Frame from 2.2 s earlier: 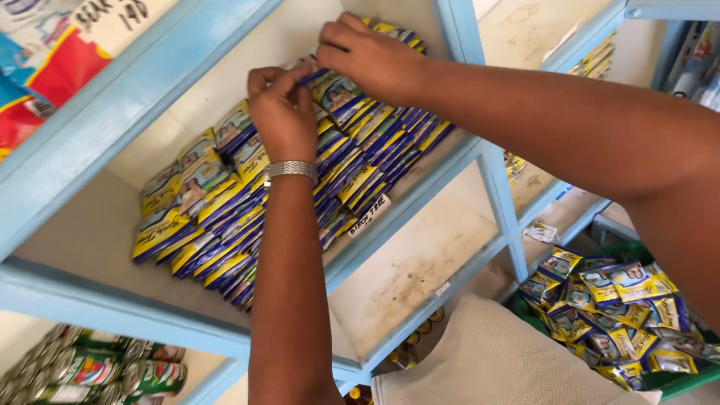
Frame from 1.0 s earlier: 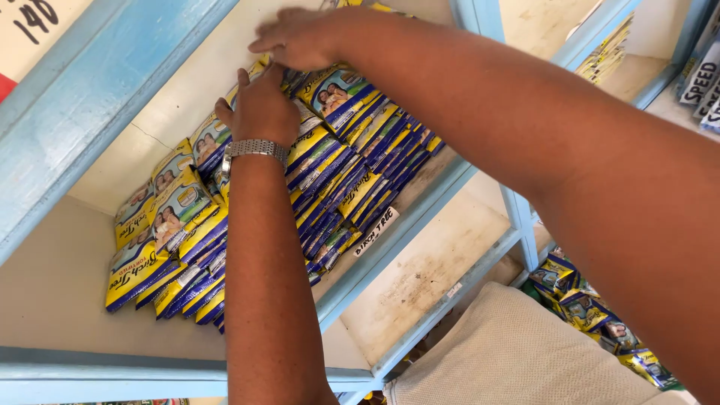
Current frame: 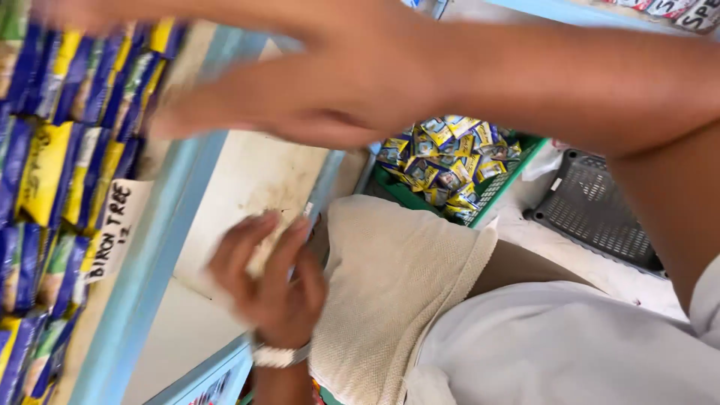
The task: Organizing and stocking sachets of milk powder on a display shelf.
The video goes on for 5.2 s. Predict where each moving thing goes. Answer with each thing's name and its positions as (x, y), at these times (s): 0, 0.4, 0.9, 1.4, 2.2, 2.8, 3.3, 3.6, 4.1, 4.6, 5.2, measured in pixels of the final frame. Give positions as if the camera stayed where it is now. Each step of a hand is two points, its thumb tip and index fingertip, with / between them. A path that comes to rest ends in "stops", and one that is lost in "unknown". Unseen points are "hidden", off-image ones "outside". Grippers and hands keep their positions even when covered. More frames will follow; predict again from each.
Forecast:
yellow and blue Birch Tree milk sachet: hidden hidden hidden hidden hidden (476, 177) (481, 134) (463, 161) (458, 185) (420, 181) (445, 213)
left hand: (286, 243)/(302, 224) (413, 220)/(414, 201) (406, 214)/(410, 203) (407, 213)/(413, 203) (405, 210)/(410, 200) (405, 209)/(410, 200) (409, 201)/(409, 191) (473, 183)/(438, 151) (463, 206)/(456, 199) (399, 182)/(422, 169) (407, 206)/(429, 186)
right hand: (268, 69)/(204, 117) (478, 125)/(471, 113) (480, 203)/(467, 200) (469, 176)/(459, 166) (482, 216)/(468, 207) (477, 173)/(476, 168) (488, 127)/(484, 122) (475, 142)/(467, 135) (448, 157)/(458, 148) (438, 181)/(433, 169) (446, 229)/(435, 211)

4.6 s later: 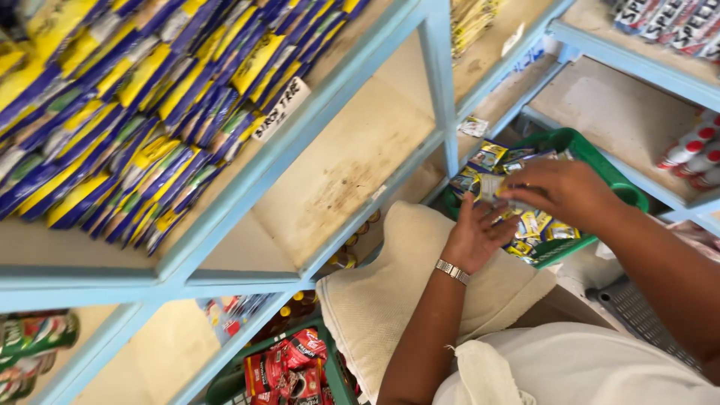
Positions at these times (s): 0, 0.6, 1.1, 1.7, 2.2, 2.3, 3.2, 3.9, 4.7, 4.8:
yellow and blue Birch Tree milk sachet: (495, 190) (507, 223) (521, 233) (489, 229) (462, 218) (462, 214) outside outside outside outside
left hand: (465, 196)/(487, 196) (472, 211)/(496, 203) (522, 243)/(509, 215) (474, 234)/(460, 211) (438, 227)/(433, 215) (437, 222)/(432, 207) (283, 57)/outside outside outside outside
right hand: (511, 195)/(509, 185) (508, 230)/(504, 212) (513, 213)/(518, 206) (507, 219)/(493, 206) (483, 206)/(455, 180) (479, 204)/(456, 186) outside outside outside outside

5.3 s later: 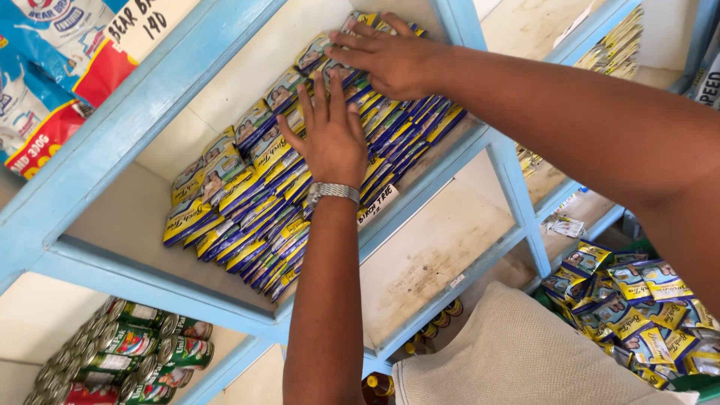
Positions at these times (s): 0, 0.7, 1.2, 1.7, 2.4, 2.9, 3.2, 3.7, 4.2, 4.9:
yellow and blue Birch Tree milk sachet: hidden hidden hidden hidden hidden (679, 342) (695, 341) (682, 338) (686, 348) (666, 348)
left hand: (351, 106)/(335, 73) (526, 302)/(525, 270) (577, 280)/(570, 253) (584, 305)/(577, 278) (581, 308)/(572, 291) (566, 296)/(564, 292) (566, 295)/(564, 293) (570, 297)/(567, 295) (575, 300)/(573, 298) (579, 298)/(579, 295)
right hand: (376, 79)/(331, 55) (593, 198)/(565, 188) (609, 250)/(591, 236) (646, 285)/(633, 271) (656, 330)/(666, 313) (673, 344)/(695, 336) (688, 344)/(719, 334) (662, 350)/(668, 339) (678, 357)/(700, 357) (661, 351)/(667, 343)

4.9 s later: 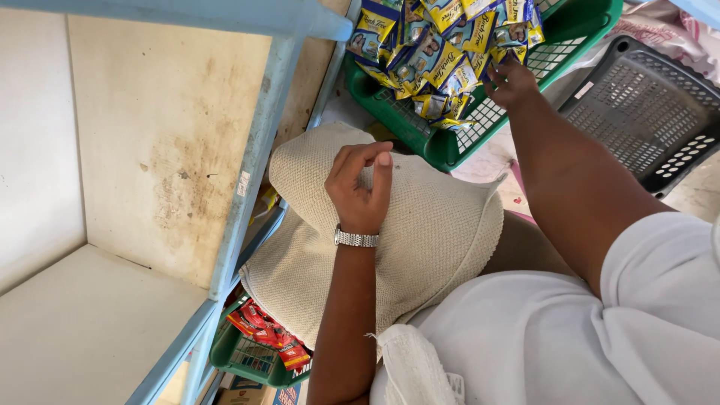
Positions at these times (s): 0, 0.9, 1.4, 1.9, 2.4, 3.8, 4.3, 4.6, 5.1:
yellow and blue Birch Tree milk sachet: (503, 58) (415, 76) (316, 217) (294, 267) (292, 287) (299, 289) (288, 313) (278, 330) (321, 324)
left hand: (387, 152)/(386, 144) (368, 164)/(349, 141) (290, 239)/(290, 220) (268, 303)/(270, 284) (268, 315)/(276, 294) (260, 338)/(281, 310) (296, 322)/(279, 283) (303, 338)/(275, 302) (289, 378)/(275, 328)
right hand: (498, 67)/(503, 50) (453, 117)/(430, 96) (385, 191)/(350, 158) (340, 247)/(324, 220) (333, 274)/(318, 253) (307, 225)/(336, 221) (304, 340)/(309, 330) (314, 375)/(288, 371) (313, 281)/(297, 260)

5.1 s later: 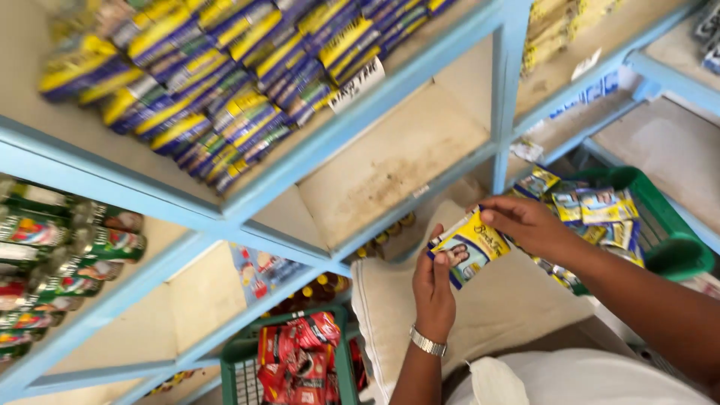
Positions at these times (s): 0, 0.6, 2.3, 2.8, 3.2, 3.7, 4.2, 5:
yellow and blue Birch Tree milk sachet: (467, 246) (432, 202) outside outside hidden hidden hidden hidden
left hand: (439, 253)/(440, 229) (424, 231)/(411, 206) outside (427, 139)/(444, 125) (435, 229)/(450, 215) (465, 272)/(470, 259) (459, 267)/(464, 258) (456, 263)/(462, 261)
right hand: (486, 217)/(472, 210) (453, 164)/(442, 165) unknown

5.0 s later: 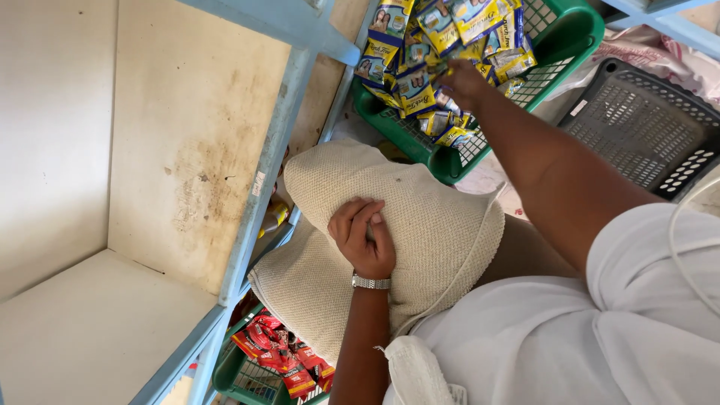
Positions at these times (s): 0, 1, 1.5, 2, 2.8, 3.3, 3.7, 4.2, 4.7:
yellow and blue Birch Tree milk sachet: hidden (452, 100) (383, 170) (359, 285) (342, 320) (331, 304) (325, 280) (336, 277) (335, 276)
left hand: (376, 213)/(380, 205) (379, 221)/(383, 211) (331, 237)/(315, 209) (334, 308)/(330, 276) (293, 370)/(289, 349) (283, 330)/(301, 316) (303, 330)/(300, 311) (294, 322)/(315, 309) (292, 326)/(312, 325)
right hand: (444, 81)/(446, 61) (461, 114)/(462, 101) (411, 173)/(386, 154) (378, 275)/(367, 266) (375, 311)/(344, 259) (350, 281)/(352, 271) (368, 235)/(355, 221) (369, 230)/(372, 226) (364, 215)/(378, 214)

